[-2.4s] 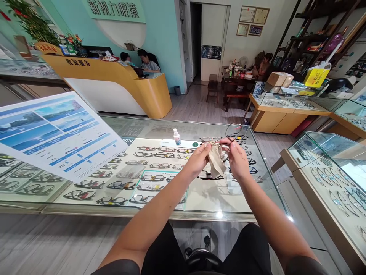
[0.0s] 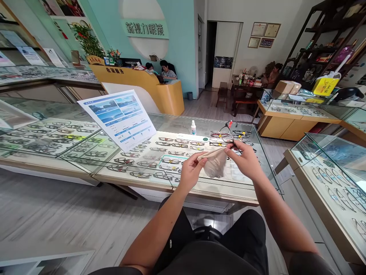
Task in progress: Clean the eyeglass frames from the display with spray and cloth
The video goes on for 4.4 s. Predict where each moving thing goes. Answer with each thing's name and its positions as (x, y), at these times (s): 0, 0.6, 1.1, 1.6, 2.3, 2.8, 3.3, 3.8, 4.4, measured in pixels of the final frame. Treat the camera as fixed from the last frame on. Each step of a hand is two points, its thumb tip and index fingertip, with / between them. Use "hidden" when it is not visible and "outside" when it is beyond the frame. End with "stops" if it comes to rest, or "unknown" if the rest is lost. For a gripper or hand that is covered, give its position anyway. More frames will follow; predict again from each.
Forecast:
beige cleaning cloth: (214, 163) (211, 166) (216, 169) (213, 169) (203, 176) (203, 181) (203, 178) (201, 172) (181, 163)
dark eyeglasses with red lens sticker: (230, 138) (230, 142) (230, 142) (230, 145) (227, 147) (224, 150) (227, 151) (226, 149) (232, 146)
left hand: (207, 158)/(208, 154) (203, 160)/(201, 159) (207, 166)/(209, 162) (207, 164)/(206, 166) (205, 169)/(202, 172) (207, 177)/(202, 180) (202, 177)/(198, 177) (198, 164)/(194, 166) (184, 147)/(177, 151)
right hand: (226, 149)/(227, 152) (225, 154)/(226, 156) (227, 154)/(228, 158) (224, 158)/(226, 161) (218, 167)/(220, 163) (213, 170)/(218, 164) (218, 167)/(221, 166) (218, 166)/(221, 165) (228, 150)/(226, 156)

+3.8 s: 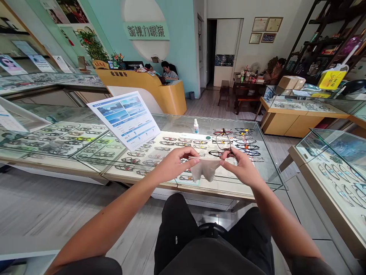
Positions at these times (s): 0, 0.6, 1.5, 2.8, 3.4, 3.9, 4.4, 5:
beige cleaning cloth: (205, 169) (185, 160) (189, 165) stops
dark eyeglasses with red lens sticker: (228, 145) (234, 142) (237, 125) (231, 96) stops
left hand: (201, 159)/(198, 162) (188, 145)/(181, 148) (235, 132)/(233, 110) (226, 103)/(217, 93) (225, 102)/(219, 92) (224, 99)/(215, 90) stops
right hand: (220, 162)/(223, 161) (230, 146)/(228, 152) (242, 123)/(240, 139) (239, 103)/(245, 99) (242, 103)/(248, 96) (243, 102)/(249, 95) (242, 102)/(248, 94) (244, 102)/(250, 93)

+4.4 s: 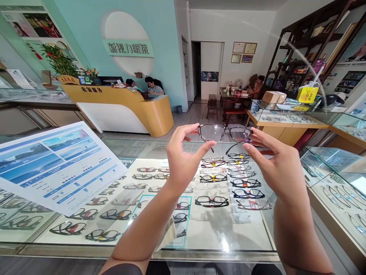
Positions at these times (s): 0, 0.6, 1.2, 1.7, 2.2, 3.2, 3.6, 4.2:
dark eyeglasses with red lens sticker: (226, 131) (227, 132) (224, 130) (229, 132) (228, 132) (217, 131) (222, 135) (223, 137)
left hand: (216, 142)/(200, 127) (217, 142)/(201, 127) (213, 140)/(200, 124) (219, 146)/(201, 128) (218, 144)/(201, 127) (213, 141)/(189, 122) (218, 147)/(190, 124) (220, 150)/(191, 127)
right hand: (244, 146)/(250, 130) (247, 146)/(253, 128) (247, 147)/(250, 129) (244, 148)/(252, 126) (245, 148)/(254, 125) (251, 139)/(246, 129) (252, 138)/(243, 134) (253, 137)/(241, 134)

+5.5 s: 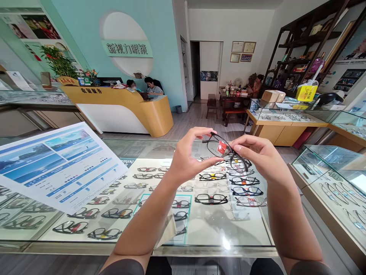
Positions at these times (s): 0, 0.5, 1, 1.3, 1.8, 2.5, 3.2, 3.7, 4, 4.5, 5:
beige cleaning cloth: (170, 231) (170, 231) (170, 231) (170, 231) (170, 231) (170, 231) (157, 231) (158, 227) (159, 226) (159, 228) (161, 224)
dark eyeglasses with red lens sticker: (229, 150) (228, 152) (213, 173) (220, 186) (222, 179) (218, 186) stops
left hand: (224, 162)/(212, 131) (225, 165)/(214, 132) (215, 189)/(217, 188) (226, 207)/(221, 208) (221, 193)/(218, 192) (212, 188)/(213, 185) (147, 220)/(149, 208) (148, 219)/(150, 208) (147, 219)/(150, 208) (155, 232)/(157, 211) (155, 228)/(158, 206)
right hand: (234, 145)/(230, 148) (235, 155)/(230, 158) (217, 184)/(214, 184) (225, 210)/(219, 201) (245, 226)/(241, 220) (242, 230)/(241, 232) (171, 216)/(173, 218) (171, 201)/(173, 198) (174, 198)/(175, 198) (179, 220)/(183, 222) (180, 217)/(185, 217)

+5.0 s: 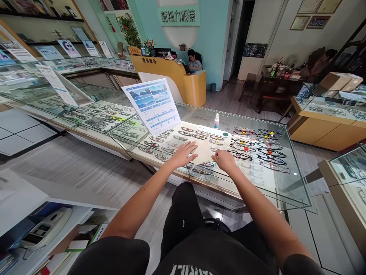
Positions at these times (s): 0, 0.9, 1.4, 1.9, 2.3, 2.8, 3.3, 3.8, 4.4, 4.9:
beige cleaning cloth: (203, 153) (207, 151) (204, 142) stops
black eyeglasses with yellow nose pads: (242, 142) (242, 142) (242, 142) (245, 140) (246, 136) (247, 124) (251, 129) stops
left hand: (198, 155)/(198, 146) (208, 155)/(208, 143) (222, 148)/(222, 140) (243, 140)/(242, 141) (245, 135)/(243, 137) (250, 122)/(246, 126) (252, 128)/(249, 131) stops
right hand: (213, 156)/(215, 158) (208, 155)/(208, 150) (270, 130)/(276, 141) (273, 130)/(277, 138) (274, 130)/(279, 138) (267, 130)/(268, 139) (256, 135)/(261, 132) (255, 134)/(255, 135) (250, 134)/(250, 135) (250, 134)/(250, 136)

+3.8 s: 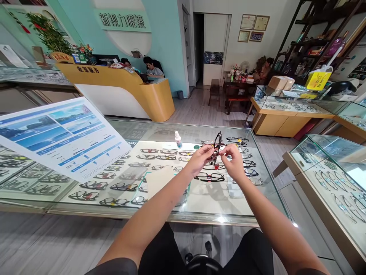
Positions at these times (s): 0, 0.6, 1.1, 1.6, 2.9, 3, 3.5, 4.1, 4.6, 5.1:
black eyeglasses with yellow nose pads: (217, 148) (216, 149) (216, 150) (212, 147) (210, 146) (210, 146) (210, 147) (216, 151) (216, 150) (208, 144)
left hand: (216, 149)/(215, 151) (215, 149)/(214, 151) (215, 150)/(215, 151) (212, 147)/(212, 149) (209, 144)/(209, 149) (209, 145)/(208, 149) (210, 145)/(208, 149) (216, 151)/(215, 153) (215, 149)/(214, 151) (208, 142)/(208, 145)
right hand: (222, 154)/(222, 155) (216, 156)/(217, 156) (216, 157)/(217, 158) (229, 149)/(228, 151) (218, 160)/(218, 162) (216, 162)/(216, 164) (214, 164)/(214, 165) (215, 157)/(218, 156) (221, 155)/(220, 152) (222, 160)/(218, 155)

